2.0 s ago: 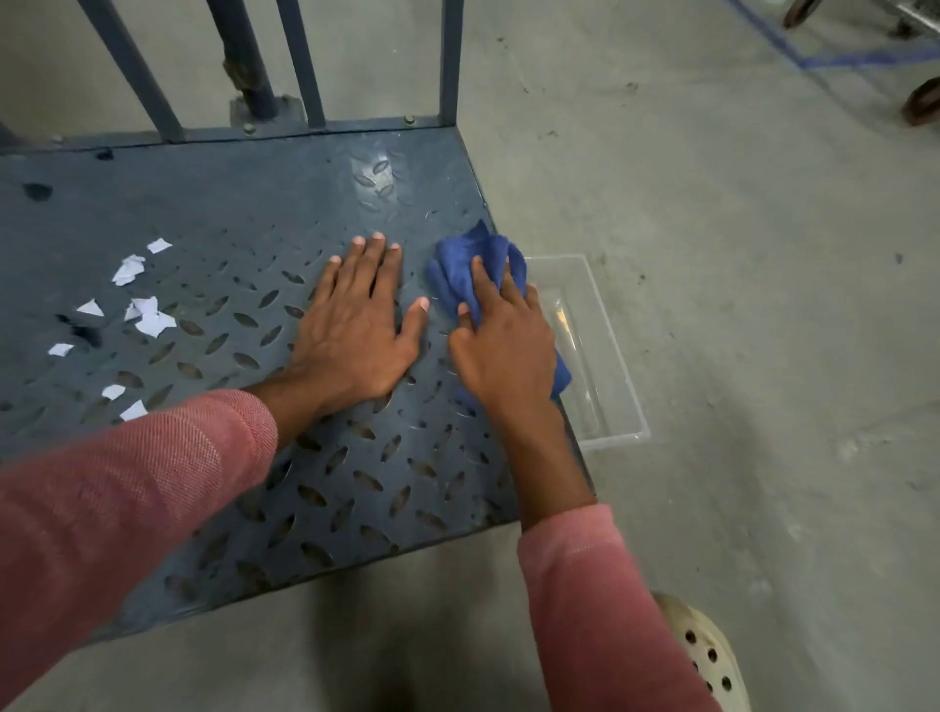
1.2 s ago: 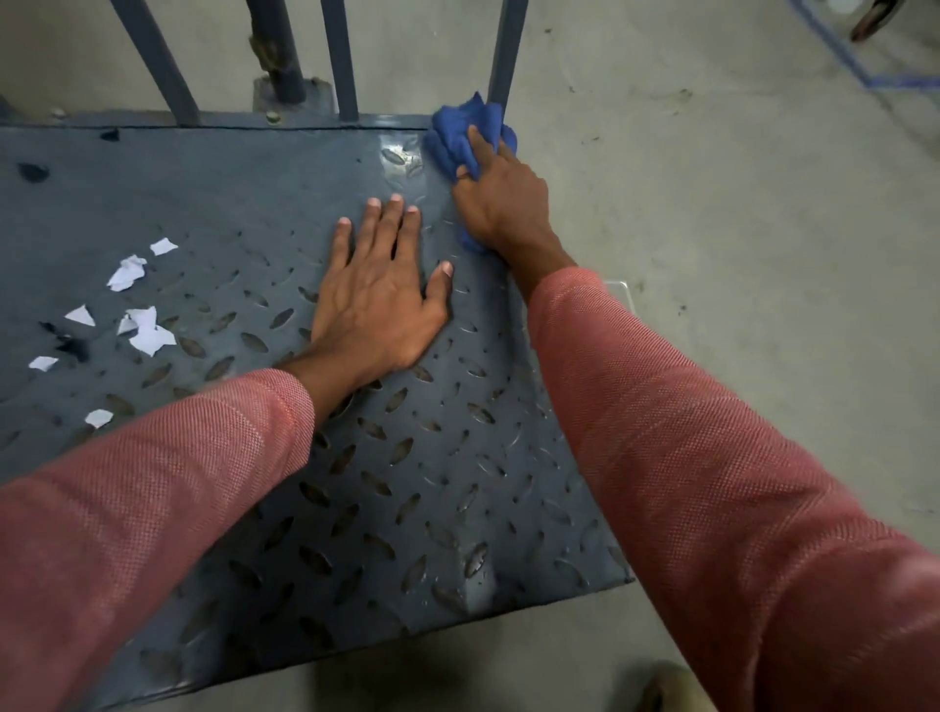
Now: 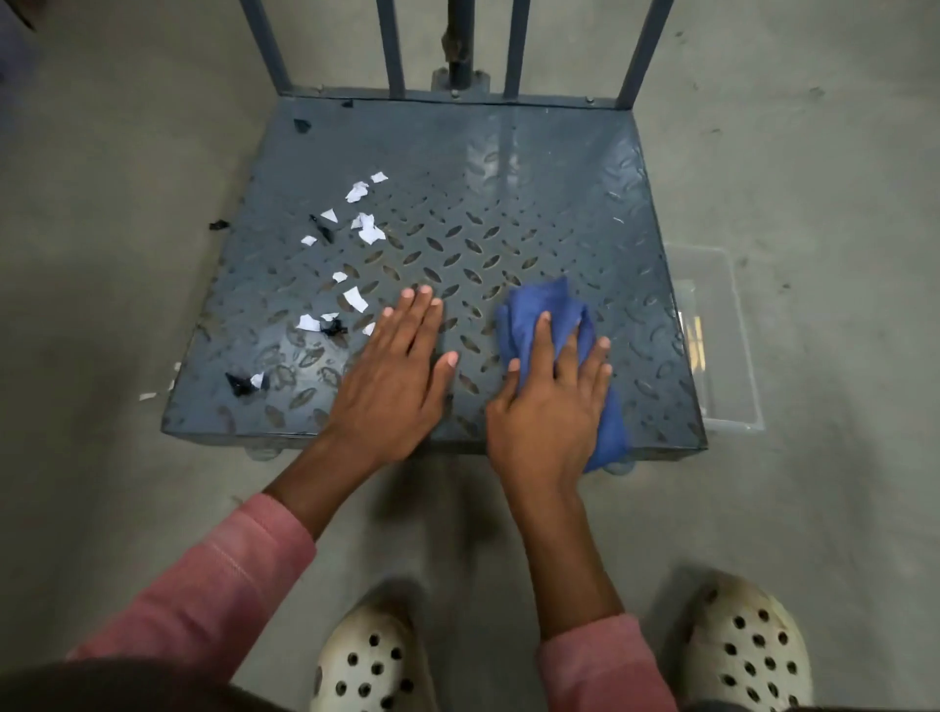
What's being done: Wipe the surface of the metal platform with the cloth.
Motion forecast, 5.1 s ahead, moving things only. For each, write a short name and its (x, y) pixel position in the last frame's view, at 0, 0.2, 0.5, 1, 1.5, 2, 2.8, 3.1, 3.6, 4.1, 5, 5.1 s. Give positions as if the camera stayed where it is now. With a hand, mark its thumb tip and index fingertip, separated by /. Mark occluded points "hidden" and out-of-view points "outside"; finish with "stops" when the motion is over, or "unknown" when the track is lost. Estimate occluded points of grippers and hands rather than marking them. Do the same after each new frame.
blue cloth: (555, 357) (479, 318) (568, 286) (476, 264) (464, 257) (444, 158) (405, 134) (351, 114) (330, 116) (307, 111) (286, 116) (328, 113)
left hand: (451, 352)/(432, 298) (411, 331)/(396, 284) (395, 304)/(374, 257) (389, 273)/(366, 231) (389, 262)/(363, 220) (388, 259)/(362, 215) (384, 252)/(355, 211) stops
right hand: (518, 364)/(551, 320) (452, 343)/(467, 286) (532, 298)/(554, 253) (454, 281)/(460, 232) (444, 280)/(448, 233) (418, 163)/(427, 126) (386, 146)/(396, 97) (339, 129)/(338, 87) (324, 137)/(315, 110) (313, 131)/(286, 98) (286, 128)/(273, 111) (332, 132)/(315, 110)

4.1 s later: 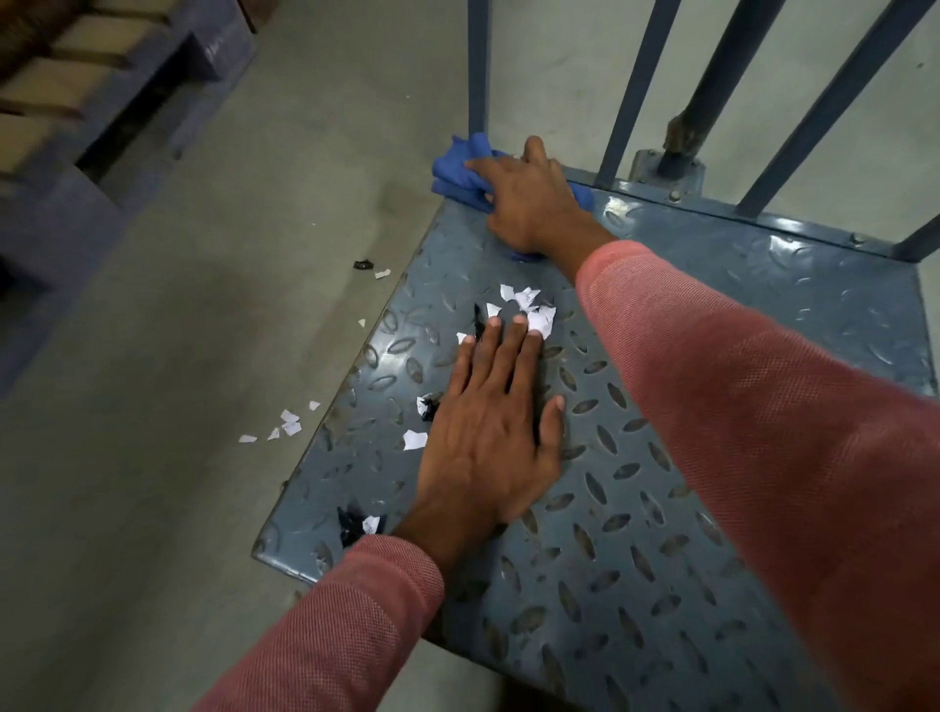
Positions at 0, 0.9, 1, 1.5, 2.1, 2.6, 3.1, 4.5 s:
blue cloth: (496, 183) (472, 185) (519, 191) (694, 285) (703, 329) (519, 269) (644, 345) (507, 285)
bunch of white paper scraps: (526, 310) (526, 310) (526, 310) (526, 310) (526, 310) (485, 308) (381, 430) (381, 430)
left hand: (559, 391)/(532, 323) (556, 392)/(529, 323) (556, 393)/(529, 324) (554, 396)/(522, 329) (540, 400)/(512, 341) (539, 401)/(508, 336) (531, 417)/(507, 365) (572, 574)/(534, 472)
right hand: (496, 208)/(478, 165) (470, 201)/(459, 174) (518, 215)/(504, 182) (671, 308)/(689, 261) (685, 343)/(704, 290) (507, 279)/(496, 234) (639, 369)/(632, 312) (498, 298)/(485, 247)

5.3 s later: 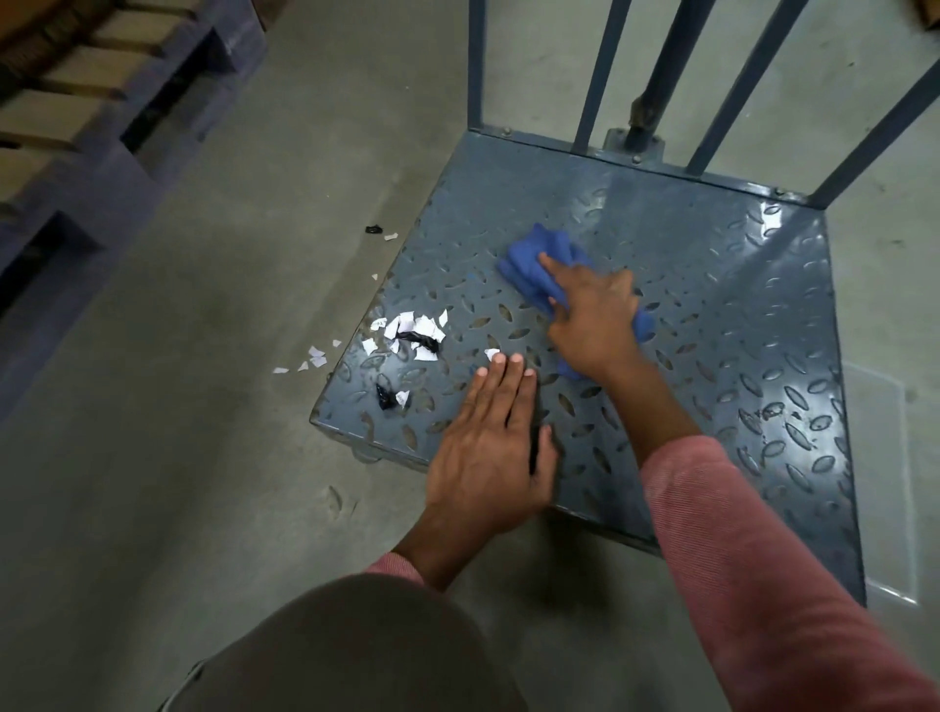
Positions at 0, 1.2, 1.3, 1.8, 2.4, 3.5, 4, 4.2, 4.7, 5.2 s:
blue cloth: (561, 286) (590, 322) (590, 321) (530, 325) (495, 334) (334, 325) (485, 300) (672, 344) (470, 262) (574, 306)
left hand: (544, 426)/(521, 370) (556, 487)/(552, 431) (552, 493)/(553, 436) (491, 499)/(496, 445) (433, 496)/(437, 445) (393, 502)/(383, 452) (413, 479)/(412, 428) (456, 436)/(446, 388) (457, 384)/(457, 341) (454, 384)/(454, 344)
right hand: (558, 307)/(547, 256) (594, 338)/(583, 287) (594, 338)/(583, 289) (518, 347)/(521, 284) (470, 360)/(486, 295) (317, 362)/(316, 286) (498, 327)/(497, 267) (670, 355)/(688, 304) (453, 285)/(460, 243) (568, 319)/(580, 268)

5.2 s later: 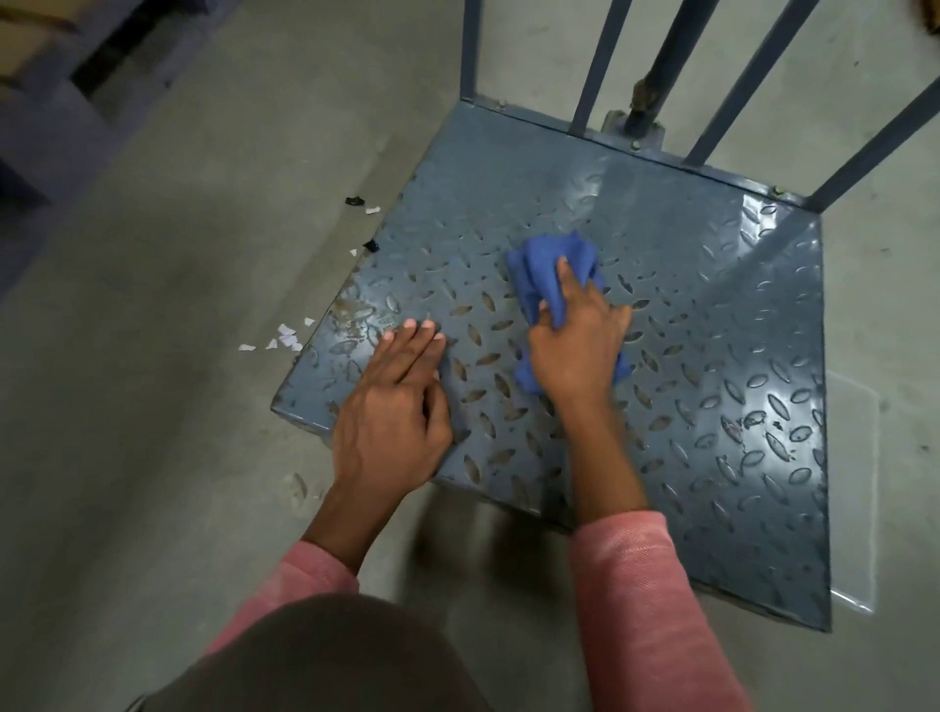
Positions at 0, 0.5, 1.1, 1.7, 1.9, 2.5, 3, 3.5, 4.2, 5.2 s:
blue cloth: (561, 299) (366, 255) (573, 316) (399, 399) (493, 381) (435, 421) (411, 328) (394, 307) (618, 445) (752, 516)
left hand: (430, 376)/(432, 333) (417, 388)/(426, 348) (380, 423)/(388, 373) (309, 433)/(312, 383) (308, 440)/(309, 390) (311, 441)/(312, 392) (313, 483)/(320, 414) (304, 491)/(322, 418) (388, 499)/(380, 431) (678, 454)/(675, 361)
right hand: (555, 313)/(570, 259) (383, 273)/(356, 237) (550, 338)/(563, 284) (394, 438)/(374, 357) (504, 402)/(482, 348) (448, 437)/(400, 387) (422, 342)/(384, 300) (402, 330)/(364, 280) (608, 471)/(640, 404) (727, 534)/(780, 477)

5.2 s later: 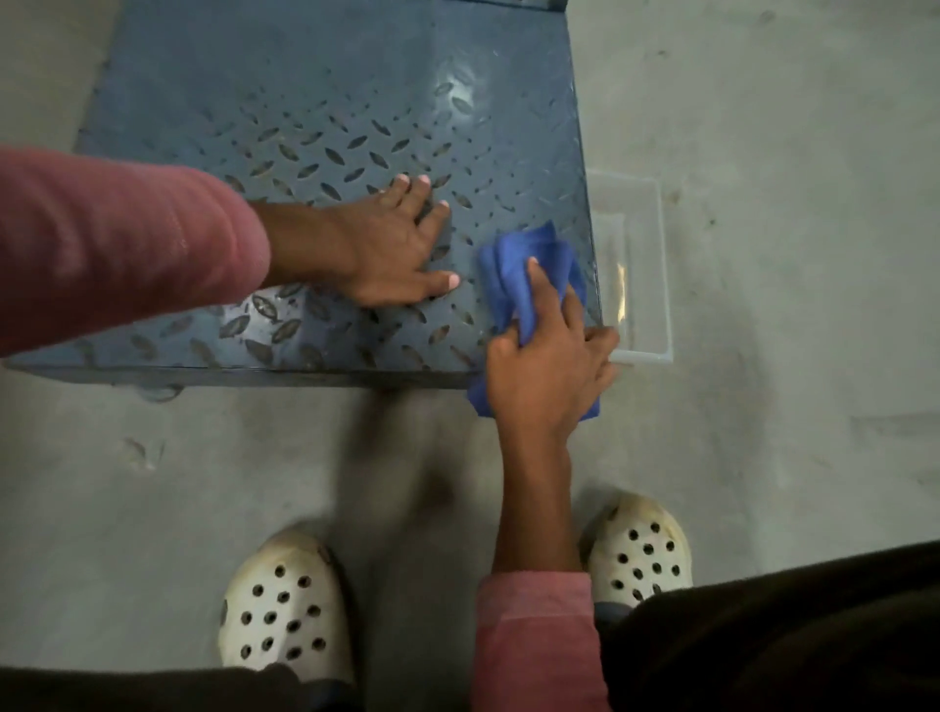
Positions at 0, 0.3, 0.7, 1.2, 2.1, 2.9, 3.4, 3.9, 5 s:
blue cloth: (532, 305) (570, 238) (550, 257) (545, 191) (563, 303) (563, 276) (565, 268) (567, 233) (551, 107)
left hand: (459, 275)/(444, 191) (478, 276)/(455, 195) (473, 278)/(453, 194) (471, 277)/(456, 192) (472, 276)/(457, 192) (469, 279)/(454, 195) (468, 278)/(456, 197) (465, 265)/(452, 192) (490, 75)/(478, 45)
right hand: (517, 329)/(543, 262) (552, 248)/(584, 187) (531, 272)/(559, 214) (525, 208)/(548, 151) (540, 317)/(582, 258) (537, 283)/(579, 222) (540, 272)/(581, 212) (539, 241)/(577, 182) (526, 104)/(561, 81)

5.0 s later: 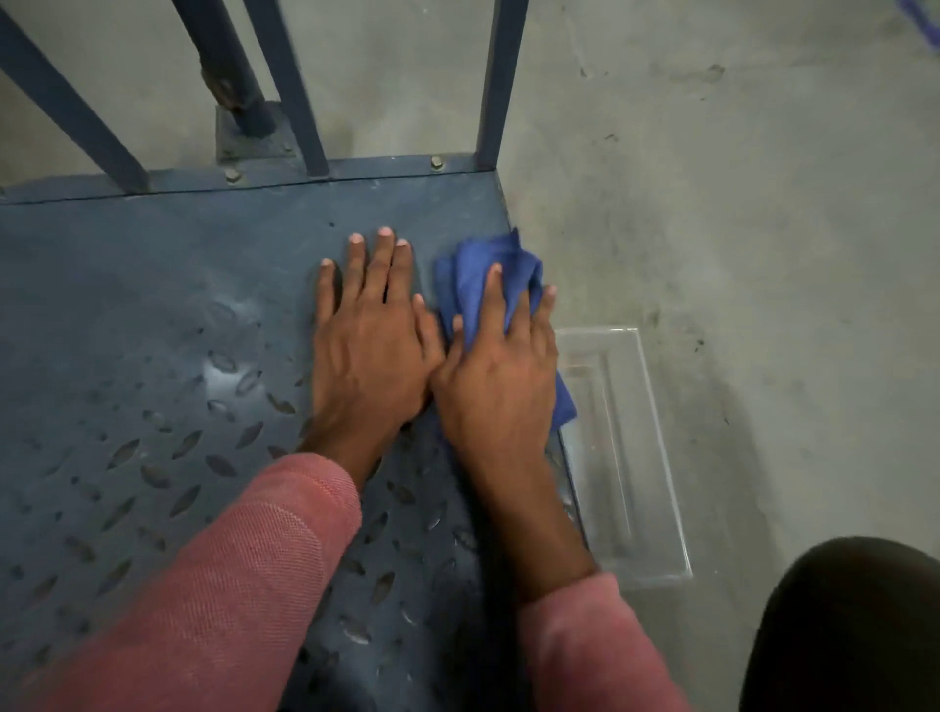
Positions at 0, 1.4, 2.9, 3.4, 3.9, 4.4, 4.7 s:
blue cloth: (496, 316) (496, 217) (549, 452) (580, 632) (569, 597) (560, 492) (594, 644)
left hand: (412, 295)/(392, 242) (402, 287)/(390, 231) (461, 536)/(445, 435) (443, 658)/(428, 519) (448, 657)/(430, 513) (468, 674)/(453, 521) (485, 667)/(460, 524)
right hand: (464, 322)/(503, 276) (481, 213)/(527, 181) (527, 463)/(573, 412) (558, 630)/(627, 570) (549, 607)/(602, 540) (542, 503)/(565, 427) (590, 638)/(610, 568)

